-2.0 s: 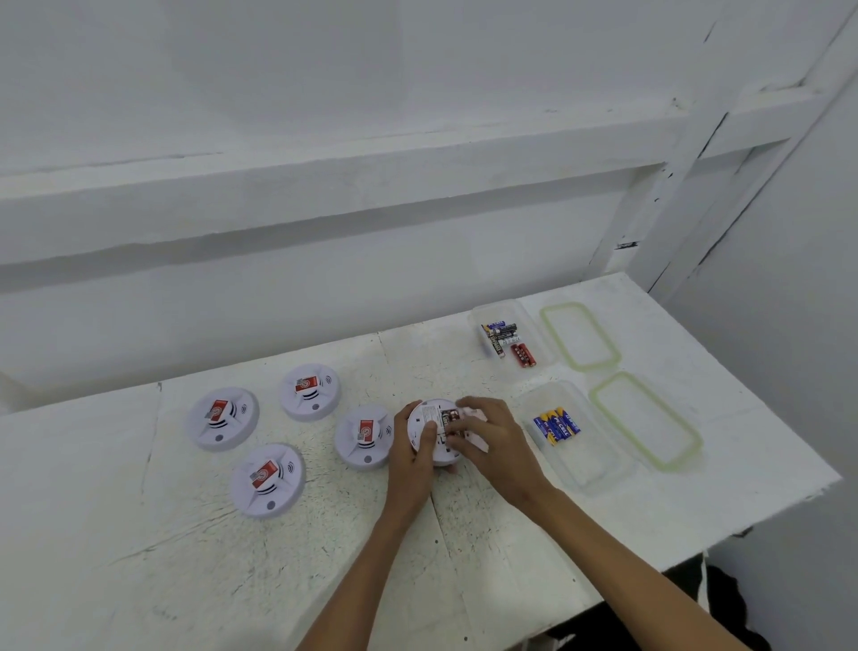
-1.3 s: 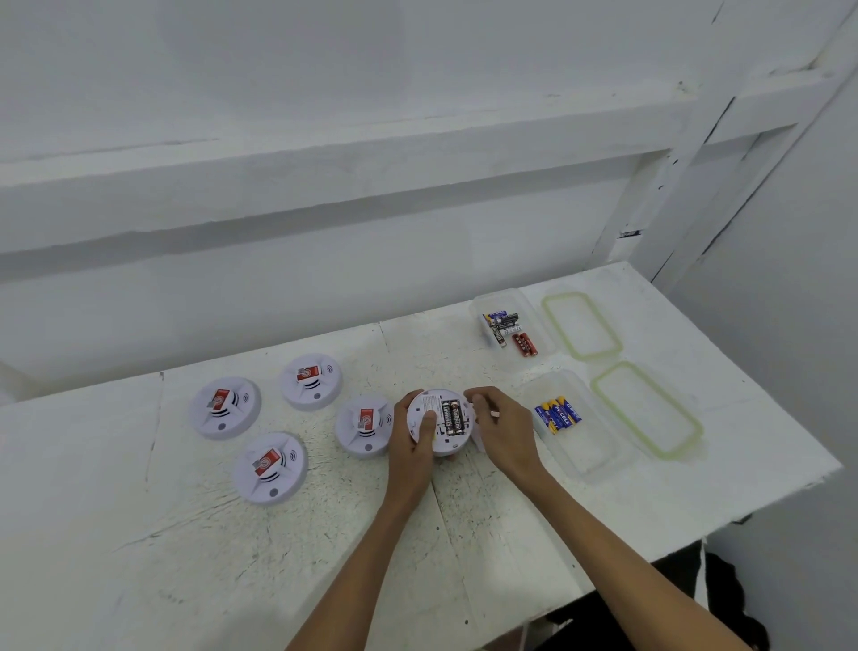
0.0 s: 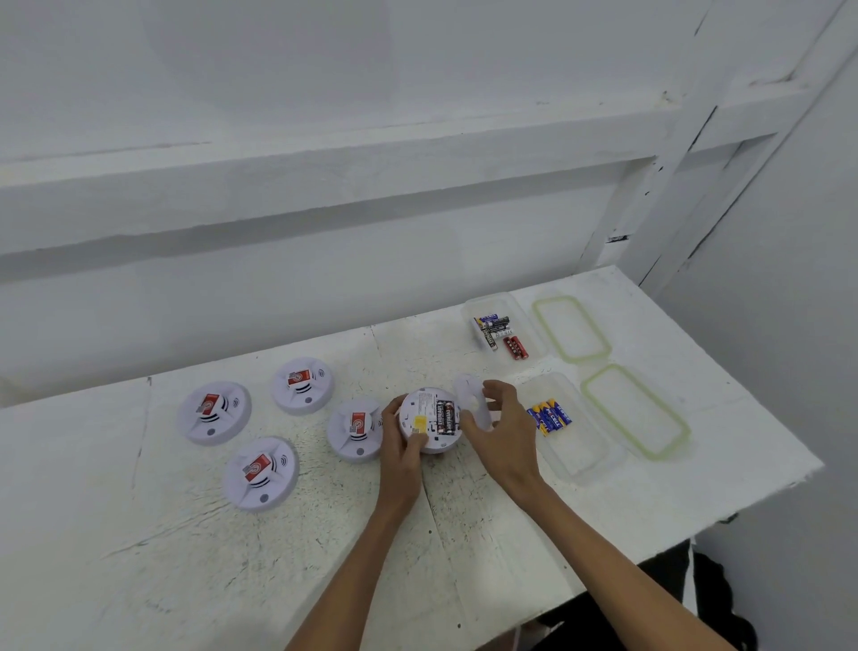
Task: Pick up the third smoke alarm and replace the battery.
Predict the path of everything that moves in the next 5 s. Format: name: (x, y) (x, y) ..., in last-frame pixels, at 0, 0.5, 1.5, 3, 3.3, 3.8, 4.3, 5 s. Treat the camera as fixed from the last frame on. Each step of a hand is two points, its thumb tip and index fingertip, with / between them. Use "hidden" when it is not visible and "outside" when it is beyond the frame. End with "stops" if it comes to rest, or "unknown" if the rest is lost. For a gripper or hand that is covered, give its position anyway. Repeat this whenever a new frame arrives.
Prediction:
round white smoke alarm: (430, 420) (430, 420) (432, 420) (439, 420) (440, 418) (435, 417) (426, 401) (419, 397)
white mounting plate: (472, 404) (444, 406) (434, 413) (441, 415) (443, 413) (438, 413) (429, 397) (420, 394)
left hand: (422, 434)/(412, 402) (416, 420)/(411, 397) (420, 418)/(412, 396) (421, 425)/(420, 398) (423, 416)/(418, 395) (400, 393)/(434, 394) (399, 376)/(426, 375) (392, 378)/(416, 368)
right hand: (461, 413)/(484, 384) (445, 425)/(452, 378) (433, 446)/(449, 390) (437, 450)/(461, 401) (437, 448)/(465, 401) (428, 437)/(456, 397) (416, 413)/(448, 380) (400, 409)/(428, 364)

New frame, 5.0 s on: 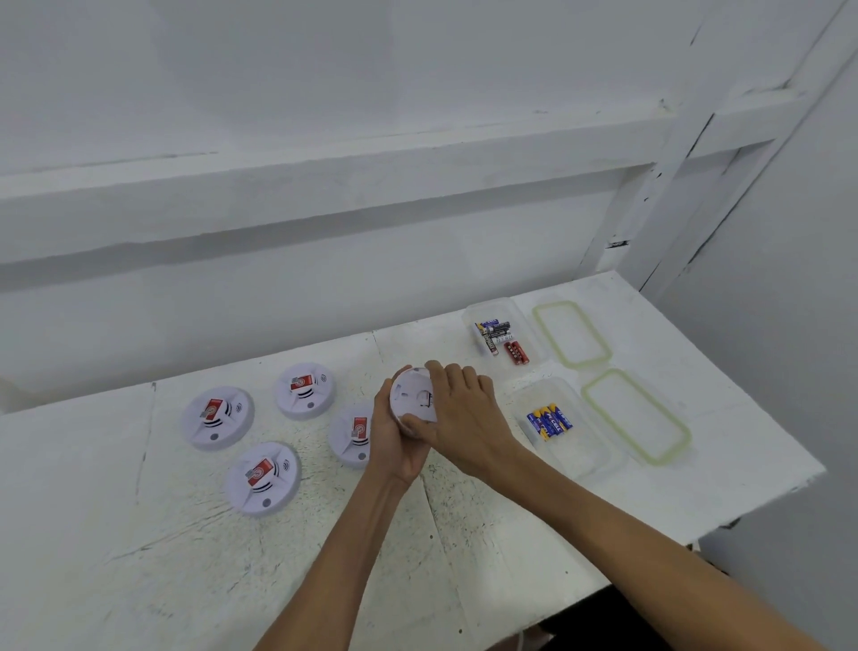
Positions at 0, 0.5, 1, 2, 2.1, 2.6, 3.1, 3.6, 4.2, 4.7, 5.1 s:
round white smoke alarm: (420, 401) (429, 382) (451, 367) (438, 369) (437, 374) stops
white mounting plate: (421, 399) (434, 378) hidden hidden hidden hidden hidden hidden hidden hidden hidden
left hand: (393, 382)/(418, 373) (390, 369)/(422, 364) (435, 384)/(425, 359) (452, 390)/(416, 346) (443, 394)/(416, 350) (447, 399)/(417, 355) (446, 396)/(418, 352) (433, 388)/(418, 350) (421, 379)/(418, 352) stops
right hand: (401, 413)/(429, 369) (433, 408)/(441, 374) (479, 367)/(470, 356) (459, 365)/(446, 371) (456, 364)/(446, 373) (456, 368)/(448, 375) stops

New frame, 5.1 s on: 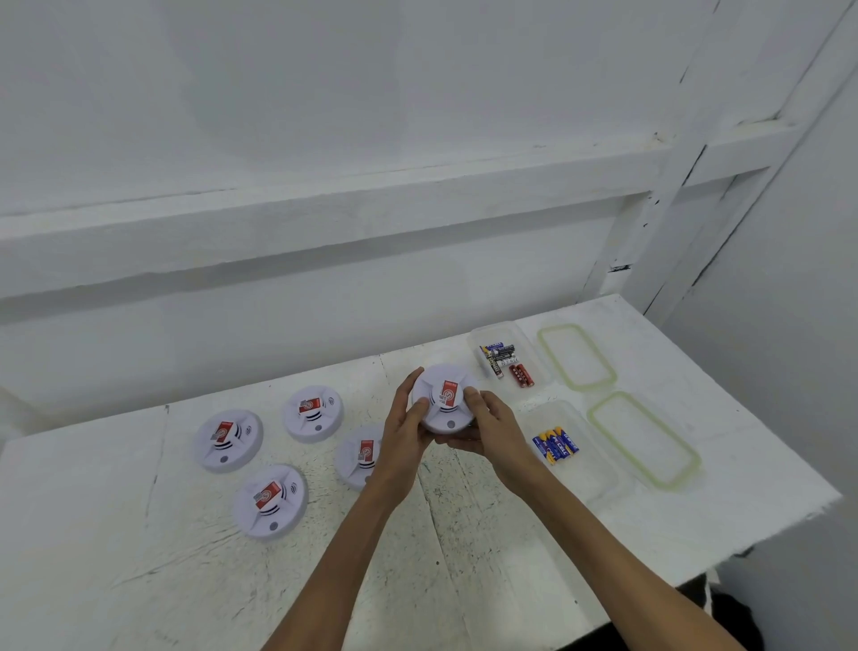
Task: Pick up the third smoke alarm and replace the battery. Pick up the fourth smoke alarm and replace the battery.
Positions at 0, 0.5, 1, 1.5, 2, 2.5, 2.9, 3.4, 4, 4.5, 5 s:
round white smoke alarm: (445, 399) (444, 397) (444, 397) (443, 398) (440, 398) (416, 380) (391, 389) stops
left hand: (427, 400)/(422, 374) (426, 399)/(423, 372) (427, 400)/(422, 374) (426, 400)/(421, 375) (421, 398)/(419, 373) (402, 390)/(400, 358) (397, 408)/(374, 387) (398, 410)/(377, 403) (318, 437)/(307, 411) (304, 524)/(238, 471) (301, 515)/(237, 454)
right hand: (467, 391)/(455, 398) (467, 389)/(454, 396) (466, 389)/(455, 396) (466, 390)/(454, 398) (463, 389)/(450, 397) (434, 371)/(422, 385) (409, 378)/(420, 382) (410, 384)/(413, 386) (363, 402)/(358, 388) (287, 516)/(289, 457) (292, 518)/(283, 473)

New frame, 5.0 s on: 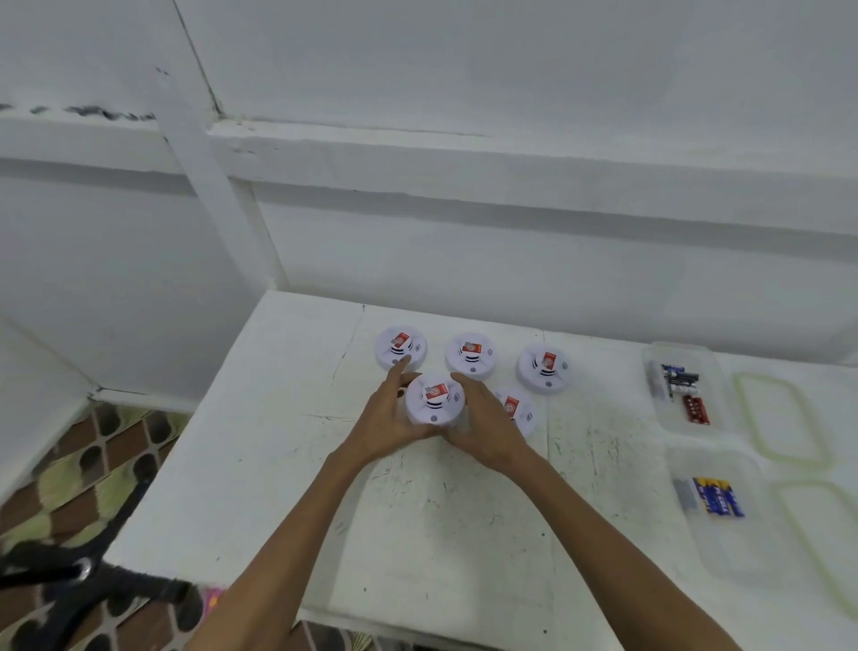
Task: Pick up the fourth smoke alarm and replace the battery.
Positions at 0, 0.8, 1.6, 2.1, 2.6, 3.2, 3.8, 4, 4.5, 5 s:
round white smoke alarm: (434, 400) (579, 441) (577, 478) (572, 475) (571, 478) (576, 477) (577, 469) stops
white mounting plate: hidden (580, 438) (577, 473) (572, 471) (571, 474) (576, 473) (577, 465) (584, 459) (640, 462) (633, 476)
left hand: (448, 430)/(413, 360) (590, 486)/(560, 400) (573, 511)/(574, 443) (571, 509)/(548, 433) (571, 514)/(547, 430) (589, 512)/(551, 432) (590, 502)/(555, 426) (592, 503)/(567, 429) (581, 505)/(556, 430) (581, 510)/(562, 432)
right hand: (438, 429)/(442, 392) (614, 446)/(594, 473) (562, 492)/(593, 463) (563, 488)/(588, 459) (563, 494)/(586, 458) (568, 488)/(593, 460) (564, 484)/(598, 461) (572, 476)/(594, 461) (639, 464)/(636, 475) (629, 492)/(658, 472)

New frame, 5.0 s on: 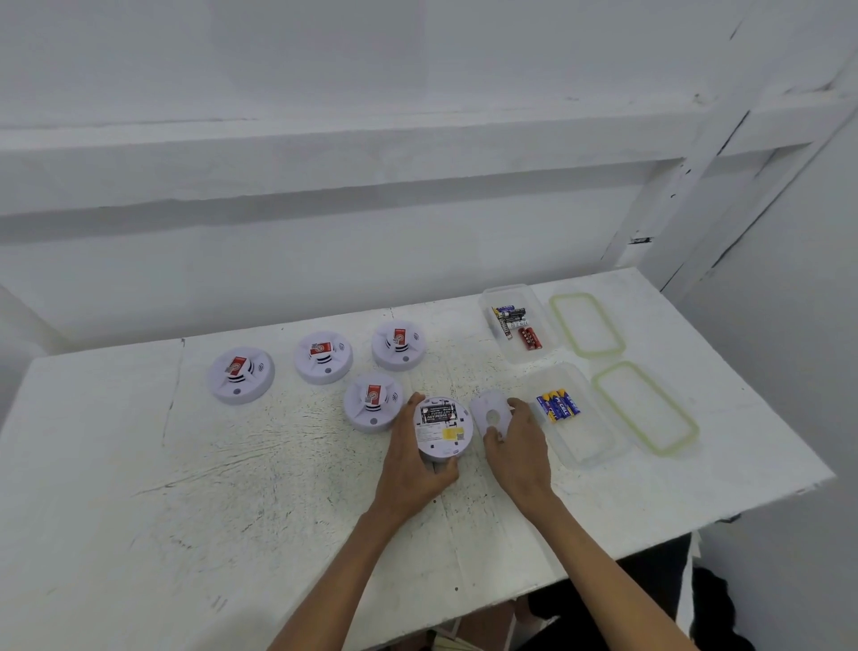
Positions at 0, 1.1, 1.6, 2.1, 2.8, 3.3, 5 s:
round white smoke alarm: (442, 428) (450, 418) (452, 417) (456, 418) (470, 413) stops
black AA battery: (438, 409) (464, 406) (464, 403) (464, 400) (559, 384) (543, 398) hidden
black AA battery: (438, 419) (457, 413) hidden hidden (469, 405) (472, 408) hidden
left hand: (458, 464)/(424, 400) (469, 445)/(431, 393) (473, 433)/(433, 391) (477, 436)/(438, 395) (487, 439)/(449, 387) stops
right hand: (492, 430)/(510, 403) (454, 425)/(472, 412) (461, 395)/(463, 389) (461, 395)/(469, 390) (543, 381)/(544, 379) (554, 392)/(544, 387) unknown

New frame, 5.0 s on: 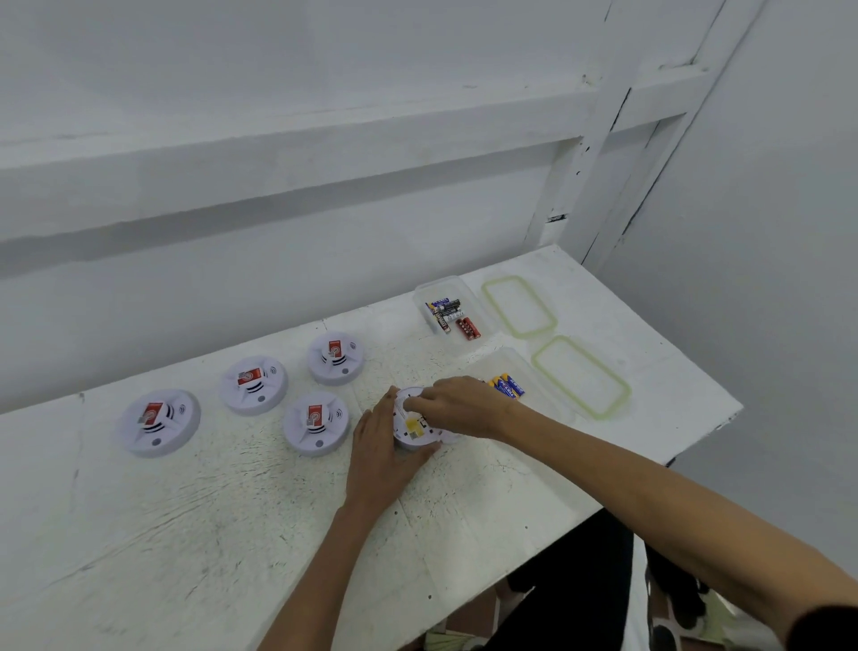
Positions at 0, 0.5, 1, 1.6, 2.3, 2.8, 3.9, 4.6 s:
black AA battery: hidden hidden (422, 404) (448, 379) (502, 387) (496, 389) (496, 389) hidden
dark AA battery: hidden hidden hidden hidden hidden (442, 319) (440, 308) (421, 378)
left hand: (438, 444)/(392, 389) (437, 443)/(392, 389) (415, 430)/(392, 400) (430, 431)/(398, 391) (438, 437)/(397, 392) (438, 439)/(396, 392) (438, 431)/(398, 392) (430, 426)/(397, 394)

